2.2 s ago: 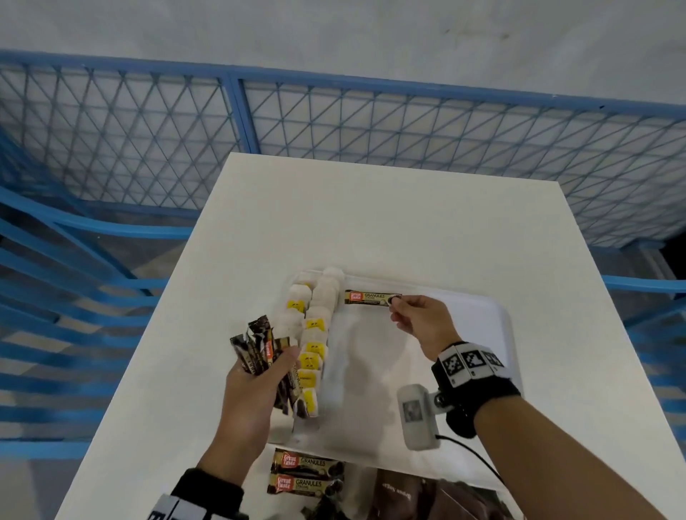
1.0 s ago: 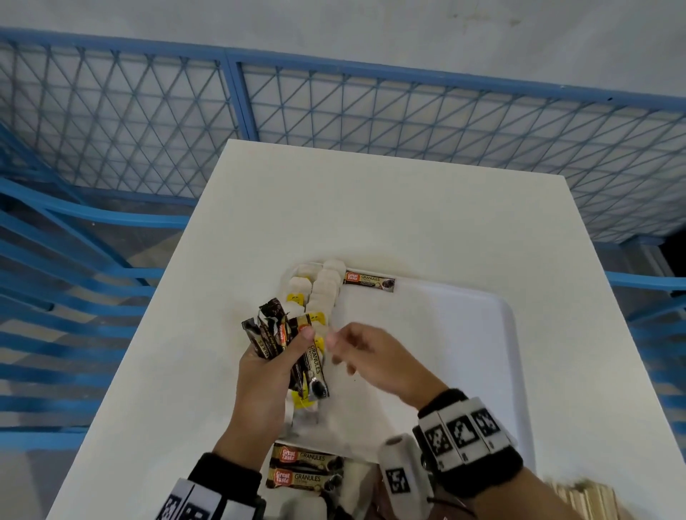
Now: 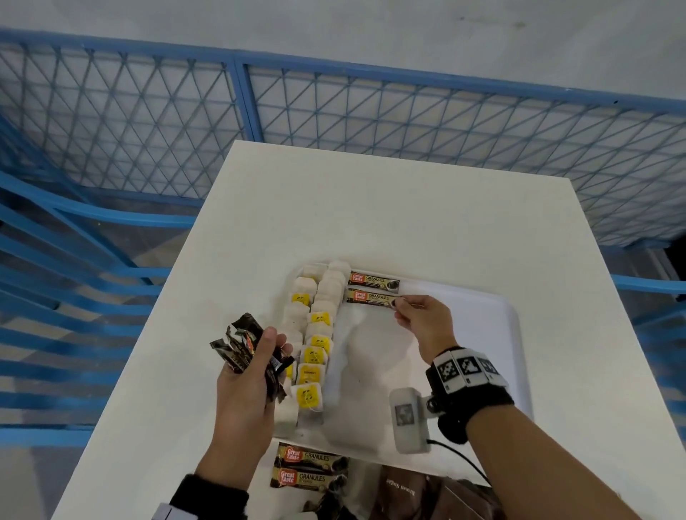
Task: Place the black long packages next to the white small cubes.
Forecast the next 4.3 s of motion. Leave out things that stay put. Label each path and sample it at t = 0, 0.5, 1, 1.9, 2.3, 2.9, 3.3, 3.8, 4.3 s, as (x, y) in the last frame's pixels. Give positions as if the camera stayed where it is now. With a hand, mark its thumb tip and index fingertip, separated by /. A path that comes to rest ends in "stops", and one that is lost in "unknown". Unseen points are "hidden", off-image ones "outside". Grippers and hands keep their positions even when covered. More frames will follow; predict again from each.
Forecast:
black coffee stick package: hidden hidden hidden (327, 347) (326, 351) (339, 349) (337, 348) (368, 309) (367, 306)
bunch of black stick packages: (250, 348) (253, 350) (272, 351) (261, 353) (263, 361) (278, 357) (264, 350) (268, 362) (272, 363)
left hand: (269, 330)/(278, 333) (276, 338)/(277, 336) (292, 341)/(294, 336) (285, 332)/(293, 336) (298, 350)/(295, 343) (315, 351)/(312, 337) (304, 345)/(297, 335) (296, 349)/(299, 350) (298, 350)/(303, 352)
right hand: (396, 301)/(399, 301) (391, 292)/(396, 296) (394, 289)/(400, 294) (351, 351)/(341, 342) (339, 356)/(343, 344) (346, 353)/(333, 339) (364, 345)/(356, 336) (393, 310)/(397, 309) (387, 306)/(396, 306)

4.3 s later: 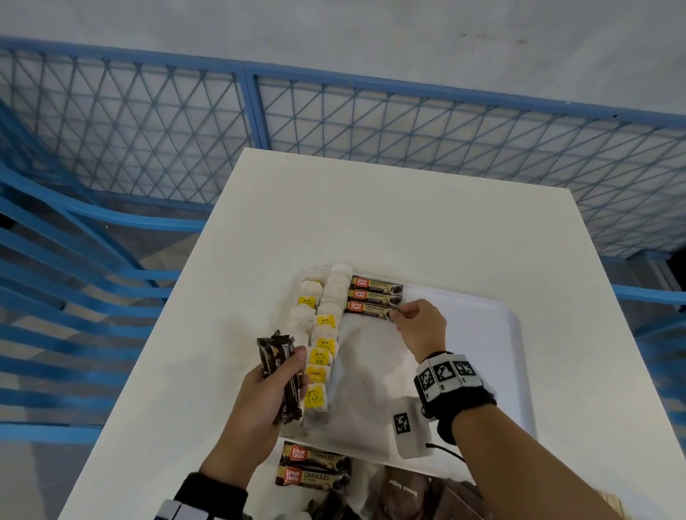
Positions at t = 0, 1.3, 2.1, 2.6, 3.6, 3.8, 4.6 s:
black coffee stick package: hidden (336, 363) (334, 355) (339, 356) (367, 320) stops
black coffee stick package: hidden hidden hidden hidden hidden (314, 391) (308, 372)
bunch of black stick packages: (280, 362) (264, 353) (269, 354) (278, 354) (284, 375) (286, 376) (281, 369)
left hand: (305, 350)/(309, 352) (298, 348)/(289, 351) (299, 352)/(297, 354) (307, 355)/(303, 355) (299, 379)/(308, 365) (308, 383)/(311, 367) (306, 376)/(318, 359)
right hand: (391, 310)/(400, 310) (352, 368)/(354, 365) (357, 365)/(348, 371) (369, 354)/(361, 351) (390, 320)/(395, 325) (393, 317)/(402, 321) (329, 380)/(328, 375)

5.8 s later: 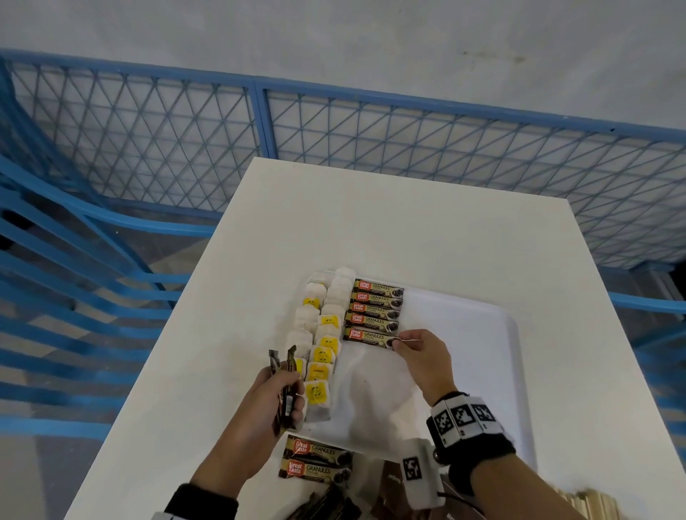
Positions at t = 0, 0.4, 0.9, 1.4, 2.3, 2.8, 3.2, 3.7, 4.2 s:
black coffee stick package: hidden (293, 386) (298, 384) (301, 383) (336, 373) (364, 364) (369, 349) stops
black coffee stick package: hidden (276, 370) (281, 368) (283, 370) (287, 381) (275, 383) (285, 404) (298, 397) (323, 393)
left hand: (297, 373)/(297, 378) (301, 374)/(307, 374) (306, 374)/(314, 374) (305, 371)/(320, 363) (314, 386)/(322, 371) (293, 367)/(310, 378) (289, 363)/(318, 377) (301, 365)/(319, 363) (313, 377)/(316, 365)
right hand: (395, 339)/(399, 336) (392, 333)/(403, 326) (393, 336)/(396, 332) (396, 337)/(397, 334) (350, 364)/(348, 366) (391, 367)/(388, 369) (393, 351)/(392, 354) (388, 345)/(397, 342) (338, 406)/(337, 403)

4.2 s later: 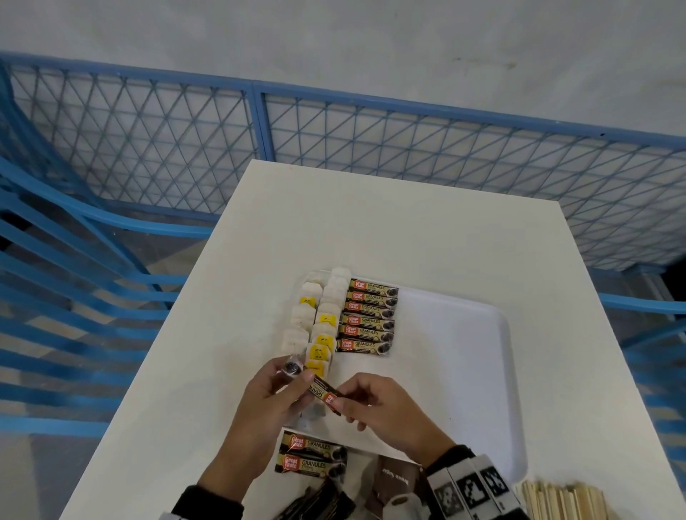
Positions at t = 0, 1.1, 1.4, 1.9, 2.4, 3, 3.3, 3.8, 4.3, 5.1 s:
black coffee stick package: (318, 388) (343, 392) (369, 364) (359, 359) stops
black coffee stick package: (314, 447) (314, 447) (314, 447) (314, 447) (307, 445) (306, 454) (321, 448) outside (323, 496) (332, 449)
black coffee stick package: (310, 466) (310, 466) (310, 466) (310, 466) (310, 466) (300, 474) (308, 461) outside (315, 502) (378, 432)
black coffee stick package: hidden outside outside outside outside outside outside outside (319, 504) (397, 417)
black coffee stick package: hidden outside outside (310, 513) (299, 506) (293, 516) outside (258, 479) (254, 461) (292, 445)
black coffee stick package: hidden outside outside (286, 517) (276, 512) (271, 506) (281, 519) (246, 488) (242, 474) (279, 455)
left hand: (309, 372)/(312, 361) (306, 412)/(308, 406) (279, 488)/(275, 479) outside/(286, 502) outside/(283, 509) (283, 509)/(276, 494) (293, 519)/(286, 495) (258, 496)/(255, 488) (273, 464)/(271, 467) (315, 460)/(313, 458)
right hand: (333, 401)/(332, 399) (373, 388)/(368, 382) (396, 365)/(405, 359) (378, 356)/(386, 356) (309, 440)/(311, 430) (303, 470)/(305, 444) (316, 460)/(310, 439) outside/(309, 518) (323, 504)/(315, 479) (355, 420)/(355, 444)

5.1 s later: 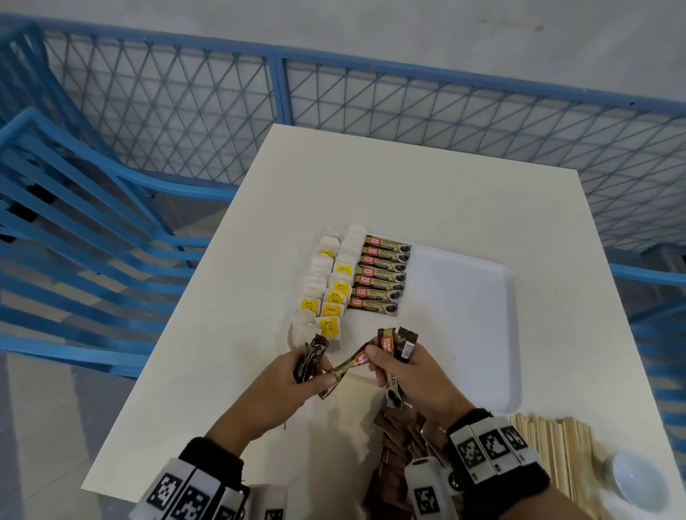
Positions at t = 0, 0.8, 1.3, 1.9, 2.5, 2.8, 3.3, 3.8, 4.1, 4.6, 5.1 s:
black coffee stick package: (347, 367) (334, 361) (342, 335) (371, 318) stops
black coffee stick package: (388, 354) (380, 341) (391, 339) (412, 313) (403, 310) (407, 306) (356, 356) (349, 352) (374, 334) (367, 327) (368, 326)
black coffee stick package: (405, 345) (392, 347) (406, 343) (415, 312) (406, 311) (412, 308) (374, 339) (399, 339) (419, 327) (407, 318) (393, 325)
black coffee stick package: (314, 357) (316, 340) (306, 332) (285, 340) (288, 343) (287, 341) (318, 325) (298, 333) (266, 334) (260, 339) (284, 328)
black coffee stick package: (303, 363) (303, 345) (298, 341) (278, 346) (281, 350) (279, 347) (309, 334) (289, 340) (259, 341) (253, 346) (277, 334)
left hand: (333, 374)/(331, 371) (340, 349)/(335, 341) (335, 342)/(330, 339) (301, 343)/(306, 349) (304, 349)/(309, 351) (306, 347)/(309, 351) (341, 333)/(340, 328) (322, 344)/(317, 341) (285, 340)/(290, 341) (276, 346)/(285, 342) (312, 334)/(308, 334)
right hand: (368, 343)/(367, 361) (357, 342)/(357, 345) (367, 338)/(364, 343) (394, 312)/(398, 330) (390, 310)/(400, 319) (388, 310)/(403, 305) (347, 360)/(342, 351) (374, 353)/(370, 347) (394, 337)/(395, 338) (386, 325)/(391, 326) (383, 334)/(381, 307)

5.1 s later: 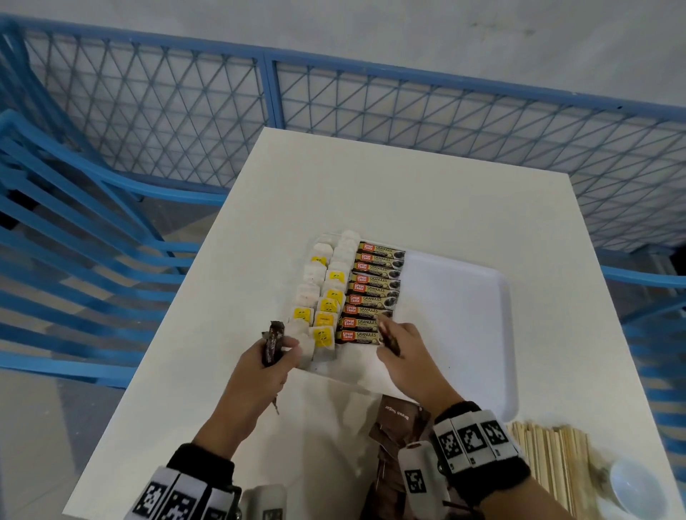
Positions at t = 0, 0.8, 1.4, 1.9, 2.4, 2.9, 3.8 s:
black coffee stick package: (388, 337) (354, 367) (369, 352) (361, 351) stops
black coffee stick package: (275, 342) (299, 341) (289, 349) (300, 356) (327, 360) (339, 359) (359, 365)
black coffee stick package: (268, 348) (292, 348) (282, 358) (293, 363) (304, 362) (293, 357) (295, 383)
left hand: (304, 347)/(300, 346) (323, 354)/(318, 344) (298, 359)/(311, 347) (312, 359)/(316, 339) (335, 364)/(338, 351) (326, 365)/(330, 347) (291, 350)/(291, 360)
right hand: (378, 344)/(375, 316) (367, 368)/(365, 370) (394, 354)/(392, 354) (383, 350)/(389, 351) (354, 338)/(356, 348) (361, 354)/(354, 350) (383, 363)/(385, 363)

